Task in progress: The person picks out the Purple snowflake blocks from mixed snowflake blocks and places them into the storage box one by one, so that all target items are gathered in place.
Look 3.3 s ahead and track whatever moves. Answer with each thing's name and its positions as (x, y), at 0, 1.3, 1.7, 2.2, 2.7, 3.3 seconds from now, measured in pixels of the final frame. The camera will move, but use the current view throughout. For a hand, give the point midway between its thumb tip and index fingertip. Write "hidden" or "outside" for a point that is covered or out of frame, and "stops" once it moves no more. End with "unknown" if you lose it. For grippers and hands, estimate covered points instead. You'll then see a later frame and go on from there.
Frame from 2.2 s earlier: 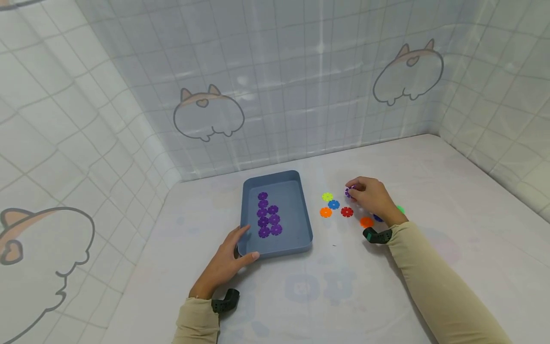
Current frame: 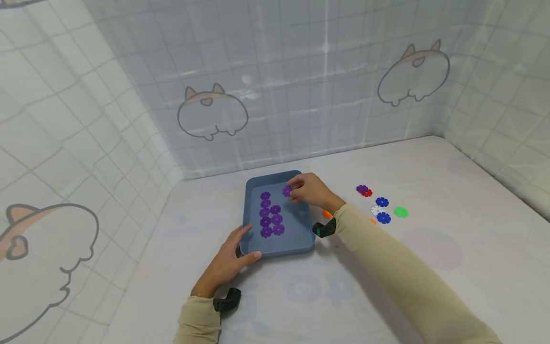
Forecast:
purple snowflake block: (287, 191) (278, 195) (276, 198) stops
right hand: (281, 190) (272, 193) (271, 195) (270, 197) (269, 197) (277, 183)

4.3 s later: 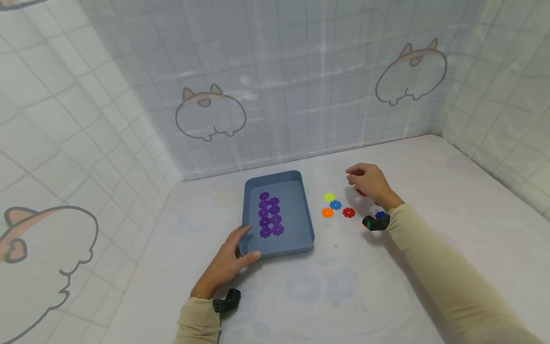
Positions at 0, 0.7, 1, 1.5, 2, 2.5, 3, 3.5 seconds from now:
purple snowflake block: (360, 188) (360, 188) (360, 188) (362, 187) (364, 181) (348, 177) (321, 177) (298, 179)
right hand: (342, 175) (357, 180) (355, 185) (355, 187) (360, 177) (345, 173) (316, 174) (291, 178)

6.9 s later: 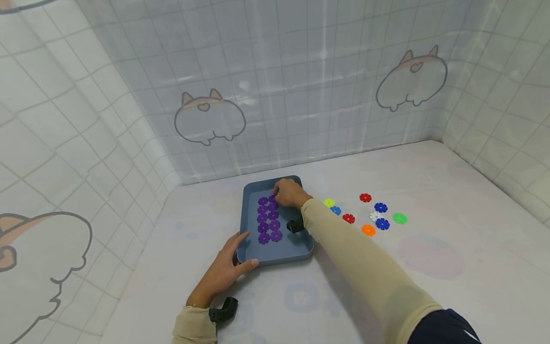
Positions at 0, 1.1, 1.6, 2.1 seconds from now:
right hand: (268, 196) (265, 188) (289, 183) unknown

